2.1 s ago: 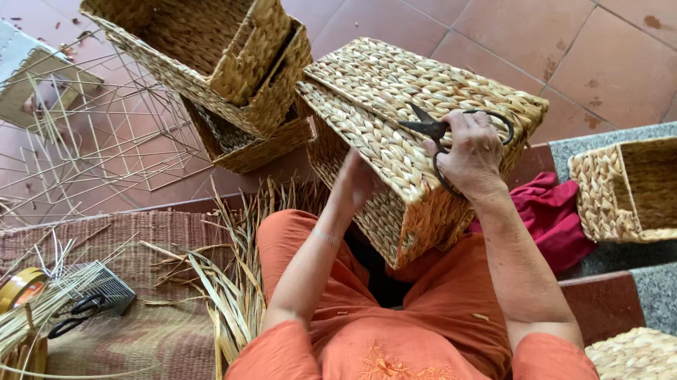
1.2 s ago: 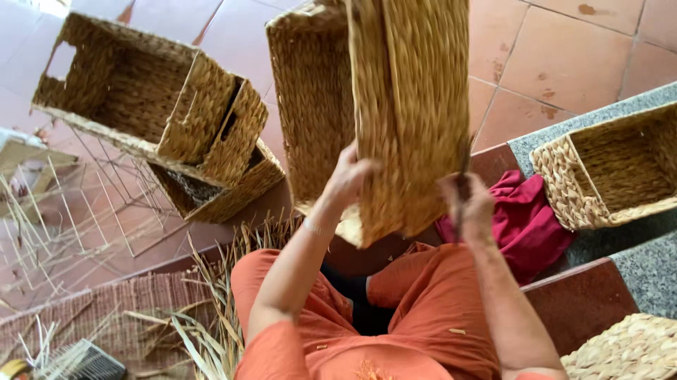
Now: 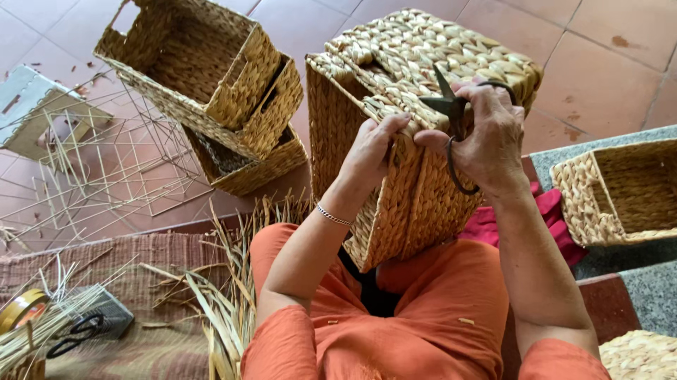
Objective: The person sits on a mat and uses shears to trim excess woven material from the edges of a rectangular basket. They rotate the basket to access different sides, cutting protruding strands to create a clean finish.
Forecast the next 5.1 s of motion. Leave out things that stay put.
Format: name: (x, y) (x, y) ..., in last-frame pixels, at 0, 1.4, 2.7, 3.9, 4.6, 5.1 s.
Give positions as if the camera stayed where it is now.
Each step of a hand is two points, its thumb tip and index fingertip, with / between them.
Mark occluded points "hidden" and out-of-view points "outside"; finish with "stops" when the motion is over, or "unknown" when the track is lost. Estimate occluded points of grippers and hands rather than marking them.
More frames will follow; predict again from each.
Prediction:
black metal shears: (457, 112) (667, 181) (461, 191) (409, 185) (409, 177) (405, 178)
smaller rectangular woven basket: (360, 153) (293, 112) (372, 149) (358, 134) (363, 130) (362, 130)
larger rectangular woven basket: (439, 121) (523, 168) (474, 129) stops
left hand: (401, 115)/(403, 125) (222, 181)/(226, 162) (358, 179)/(360, 171) (354, 151)/(355, 148) (378, 159)/(374, 153) (376, 160)/(371, 157)
right hand: (418, 140)/(462, 94) (660, 173)/(660, 180) (438, 194)/(456, 165) (408, 198)/(419, 166) (396, 186)/(417, 152) (391, 186)/(417, 152)

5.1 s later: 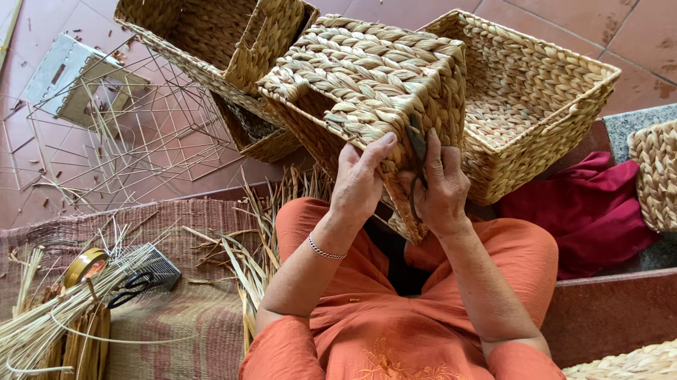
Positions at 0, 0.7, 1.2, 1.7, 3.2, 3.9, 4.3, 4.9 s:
black metal shears: (419, 160) (455, 163) (453, 158) (437, 162) (457, 143) (460, 219) (440, 200) (442, 185)
smaller rectangular woven basket: (370, 106) (373, 116) (366, 116) (348, 121) (363, 124) (374, 117) (376, 114) (382, 112)
left hand: (385, 141)/(381, 136) (375, 152)/(398, 140) (374, 152)/(382, 151) (363, 155)/(363, 140) (330, 111)/(329, 104) (383, 149)/(396, 147) (390, 150)/(398, 155) (397, 153)/(403, 149)
right hand: (403, 169)/(434, 132) (427, 173)/(453, 126) (433, 174)/(444, 124) (414, 174)/(422, 123) (427, 167)/(441, 108) (432, 233)/(440, 187) (407, 211)/(452, 200) (409, 189)/(458, 187)

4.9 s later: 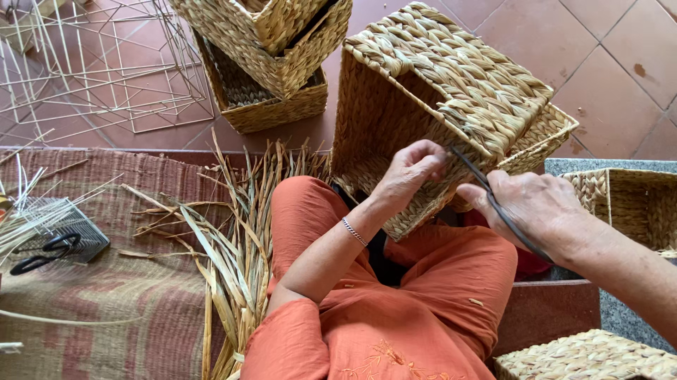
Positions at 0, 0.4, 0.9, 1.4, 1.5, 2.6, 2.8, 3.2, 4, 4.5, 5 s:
black metal shears: (491, 192) (502, 191) (475, 179) (548, 176) (535, 191) (475, 205) (474, 200) (565, 174) (559, 213) (555, 212) (563, 237)
smaller rectangular woven basket: (434, 114) (429, 116) (435, 115) (428, 119) (430, 121) (353, 154) (344, 162) (380, 147) (484, 143) (477, 143) (496, 149)
larger rectangular woven basket: (531, 137) (531, 137) (531, 137) (531, 137) (531, 137) (500, 124) (503, 126) (536, 100) (634, 129) stops
left hand: (441, 156)/(444, 153) (423, 132)/(430, 133) (428, 146)/(427, 140) (445, 116)/(454, 117) (438, 126)/(448, 123) (299, 195)/(314, 169) (286, 196)/(297, 180) (360, 197)/(365, 179) (495, 210)/(496, 182) (478, 215)/(483, 210) (472, 198)/(475, 192)
right hand: (463, 191)/(498, 197) (486, 192)/(480, 196) (445, 171)/(468, 191) (519, 185)/(520, 175) (492, 201)/(507, 184) (458, 191)/(492, 187) (465, 186)/(493, 182) (546, 166)/(567, 160) (545, 202)/(548, 200) (542, 203)/(541, 198) (540, 250)/(561, 211)

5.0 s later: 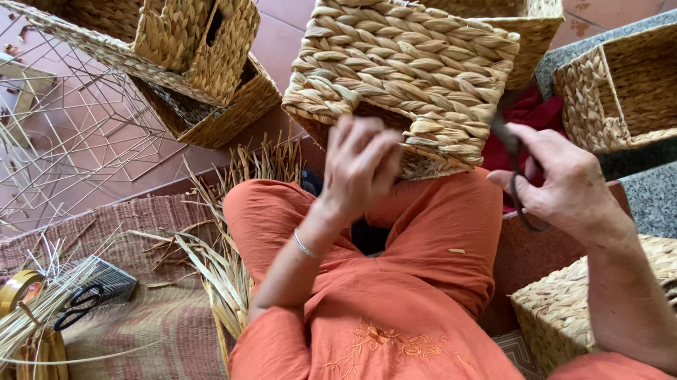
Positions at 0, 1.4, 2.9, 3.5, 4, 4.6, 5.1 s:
black metal shears: (514, 158) (477, 163) (529, 112) (503, 138) (520, 162) (542, 175) (562, 176)
smaller rectangular woven basket: (400, 87) (405, 76) (417, 82) (367, 109) (386, 118) (375, 121) (370, 126)
left hand: (394, 149)/(393, 141) (416, 132)/(412, 131) (311, 107)/(304, 70) (381, 142)/(386, 126) (451, 141)/(446, 133) (432, 168)/(428, 140) (462, 159)/(466, 146)
right hand: (491, 181)/(507, 128) (488, 164)/(478, 130) (507, 114)/(521, 101) (492, 138)/(499, 124) (508, 161)/(515, 151) (532, 209)/(516, 152) (558, 218)/(553, 155)

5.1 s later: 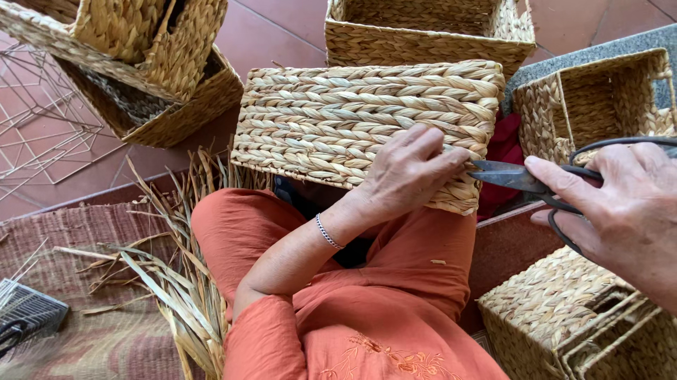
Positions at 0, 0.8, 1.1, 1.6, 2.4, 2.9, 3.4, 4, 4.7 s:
black metal shears: (545, 185) (535, 183) (525, 181) (527, 180) (555, 158) (547, 132) (517, 113) (492, 121) (488, 128)
smaller rectangular woven basket: (365, 132) (370, 127) (366, 126) (365, 129) (369, 133) (368, 125) (368, 129) (384, 120) (376, 118)
left hand: (455, 167)/(461, 155) (442, 178)/(450, 149) (419, 168)/(423, 128) (411, 172)/(418, 140) (426, 144)/(432, 121) (443, 116)/(447, 108) (374, 109)/(381, 94) (245, 117)/(249, 113) (264, 144)/(247, 120)
right hand: (540, 222)/(538, 165) (533, 217)/(524, 160) (534, 208)/(515, 163) (538, 196)/(514, 157) (543, 197)/(540, 139) (538, 181)/(554, 109) (493, 148)/(518, 94) (467, 138)/(500, 93) (473, 134)/(489, 115)

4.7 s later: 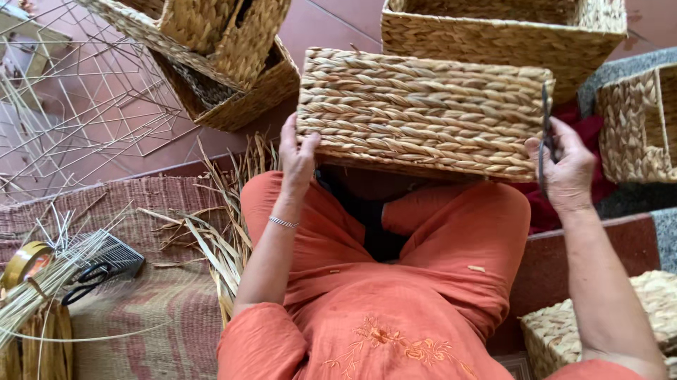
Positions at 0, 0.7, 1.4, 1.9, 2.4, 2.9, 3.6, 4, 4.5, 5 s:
black metal shears: (546, 135) (461, 116) (393, 80) (403, 85) (386, 101) (378, 104) (423, 107) (401, 131) (359, 149) (377, 126)
smaller rectangular woven basket: (423, 116) (418, 122) (426, 117) (419, 112) (419, 115) (421, 115) (414, 107) (413, 104) (414, 103) (406, 103)
left hand: (312, 134)/(299, 110) (333, 59)/(331, 50) (354, 47)/(351, 46) (298, 43)/(297, 40) (327, 84)/(326, 80) (330, 87)/(330, 81) (272, 106)/(274, 98) (304, 129)/(303, 121) (309, 124)/(305, 124) (293, 130)/(284, 123)
right hand: (528, 141)/(549, 122) (443, 129)/(463, 91) (379, 98)/(394, 61) (389, 97)/(403, 66) (380, 124)/(381, 84) (368, 126)/(374, 85) (408, 129)/(420, 87) (394, 158)/(402, 111) (352, 170)/(354, 131) (365, 144)/(369, 109)

